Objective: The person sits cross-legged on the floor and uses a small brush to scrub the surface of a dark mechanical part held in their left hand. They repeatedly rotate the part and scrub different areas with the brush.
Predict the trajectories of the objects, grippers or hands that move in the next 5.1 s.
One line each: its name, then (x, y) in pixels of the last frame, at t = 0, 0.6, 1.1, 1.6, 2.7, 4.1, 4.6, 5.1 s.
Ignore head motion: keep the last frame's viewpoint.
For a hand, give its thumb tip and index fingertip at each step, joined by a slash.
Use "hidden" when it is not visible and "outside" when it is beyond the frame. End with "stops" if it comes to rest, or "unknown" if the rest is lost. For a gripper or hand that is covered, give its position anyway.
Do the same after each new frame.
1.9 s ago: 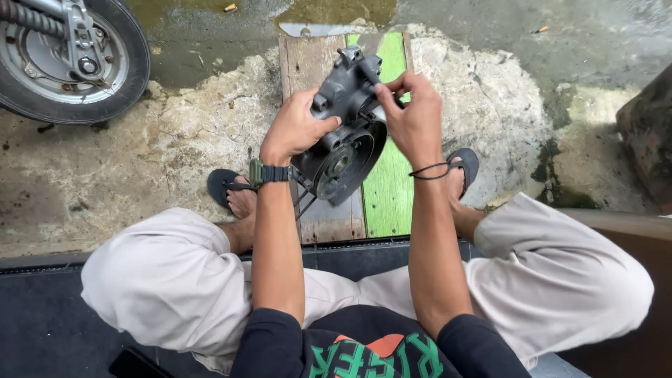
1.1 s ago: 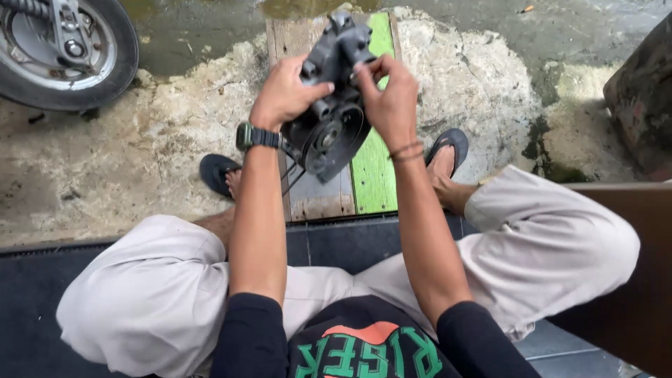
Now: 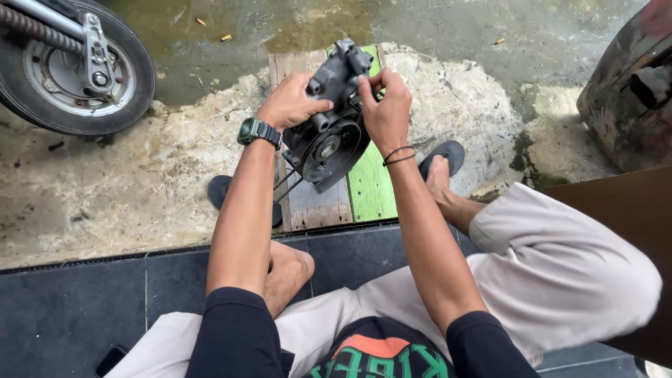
dark gray metal engine casing: (330, 113) (344, 83) (361, 80) (368, 68) (352, 114) (337, 116) (344, 119) (344, 123)
small black brush: (372, 88) (379, 88) (443, 79) (434, 66) (391, 121) (377, 118) (384, 121) (378, 126)
left hand: (332, 106)/(333, 84) (345, 91)/(341, 83) (363, 86)/(367, 72) (370, 64)/(378, 48) (350, 124)/(346, 115) (335, 125)/(333, 117) (341, 130)/(337, 120) (339, 134)/(331, 128)
right hand: (363, 77)/(371, 91) (365, 73)/(372, 80) (431, 49)/(435, 72) (425, 47)/(431, 69) (384, 112)/(390, 120) (368, 108)/(378, 115) (376, 112)/(385, 120) (370, 119)/(379, 127)

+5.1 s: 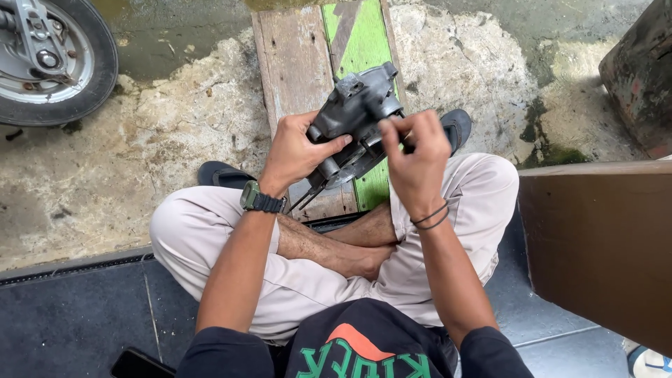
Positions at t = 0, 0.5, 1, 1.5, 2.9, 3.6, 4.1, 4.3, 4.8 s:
dark gray metal engine casing: (354, 124) (349, 123) (348, 124) (342, 120) stops
small black brush: (395, 130) (387, 134) (382, 141) (367, 145) (375, 135) (368, 142) (376, 125) (377, 126) (370, 136)
left hand: (349, 138)/(339, 131) (346, 136)/(338, 131) (344, 139)/(334, 132) (337, 140)/(329, 133) (338, 140)/(329, 132) (337, 142)/(327, 135) (338, 137)/(328, 133) (336, 136)/(326, 133) (333, 139)/(322, 134)
right hand: (386, 121)/(396, 130) (373, 127)/(388, 135) (365, 133)/(380, 138) (351, 138)/(365, 142) (362, 126)/(377, 133) (351, 136)/(364, 138) (364, 119)/(379, 125) (365, 121)/(379, 129) (352, 132)/(367, 134)

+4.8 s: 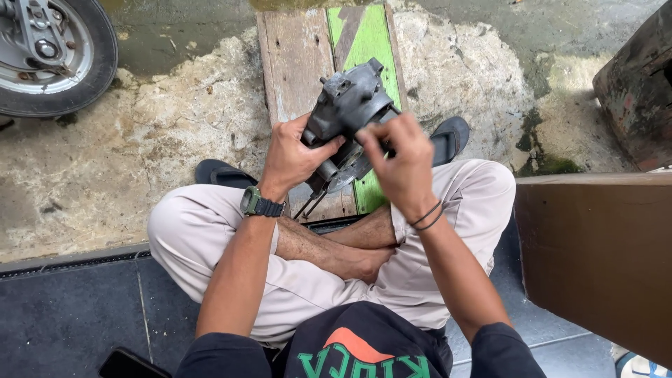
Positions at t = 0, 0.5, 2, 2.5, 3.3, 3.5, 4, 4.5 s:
small black brush: (378, 139) (368, 146) (390, 122) (385, 130) (414, 109) (403, 113) (405, 106) (406, 104)
right hand: (360, 133)/(375, 136) (350, 140)/(364, 143) (376, 117)/(390, 124) (368, 124)/(385, 129) (377, 124)/(391, 115) (366, 134)/(379, 126) (365, 131)/(381, 121) (368, 116)/(384, 110)

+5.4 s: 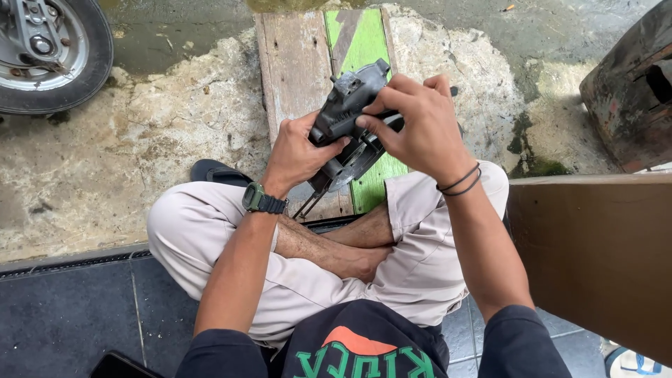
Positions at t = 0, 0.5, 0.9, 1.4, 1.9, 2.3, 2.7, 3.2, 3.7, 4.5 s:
small black brush: (394, 116) (391, 117) (391, 112) (386, 114) (379, 124) (390, 108) (375, 129) (367, 137) (372, 129) (379, 119)
right hand: (359, 122)/(371, 115) (367, 117)/(378, 115) (377, 108)/(391, 111) (369, 113)/(383, 114) (360, 123)/(376, 123) (366, 112)/(380, 114) (354, 126)/(370, 127) (348, 132)/(363, 133) (353, 124)/(369, 127) (360, 112)/(375, 117)

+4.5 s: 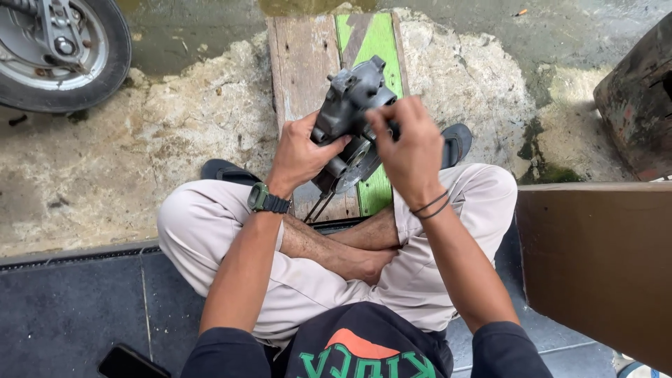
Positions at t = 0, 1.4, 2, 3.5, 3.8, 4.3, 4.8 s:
small black brush: (385, 122) (380, 133) (367, 133) (374, 93) (373, 104) (370, 117) (365, 132)
right hand: (367, 114)/(382, 120) (359, 126)/(377, 129) (356, 130)/(369, 135) (367, 84)/(376, 104) (365, 96)/(373, 114) (358, 111)/(368, 126) (357, 125)/(363, 144)

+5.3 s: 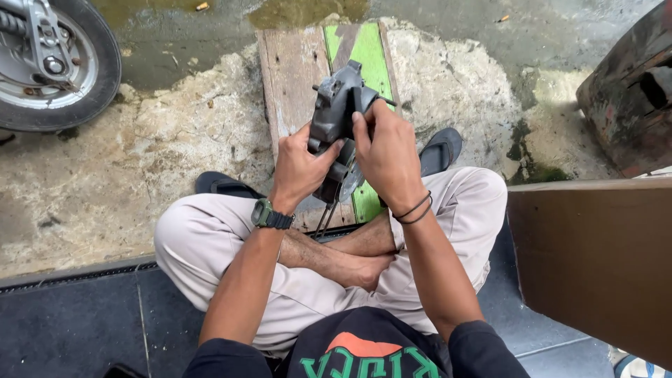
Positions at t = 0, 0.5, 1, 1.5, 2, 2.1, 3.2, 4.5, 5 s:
dark gray metal engine casing: (340, 128) (343, 127) (351, 131) (352, 136) (355, 139) (355, 139) (354, 139) (360, 143) (359, 144)
small black brush: (364, 120) (384, 124) (422, 84) (412, 103) (427, 88) (414, 106) (416, 116) (455, 102) (432, 89)
left hand: (340, 142)/(333, 142) (339, 142)/(331, 142) (343, 151)/(338, 132) (343, 157)/(339, 144) (345, 160)/(341, 142) (344, 159)/(340, 143) (344, 158)/(338, 150) (349, 158)/(344, 153) (350, 166)/(347, 148)
right hand: (356, 114)/(367, 128) (377, 120)/(382, 130) (391, 98)/(404, 94) (388, 121)/(399, 118) (401, 107)/(412, 108) (391, 120)/(405, 117) (390, 130)/(400, 121) (426, 110)/(436, 103) (388, 98)/(414, 107)

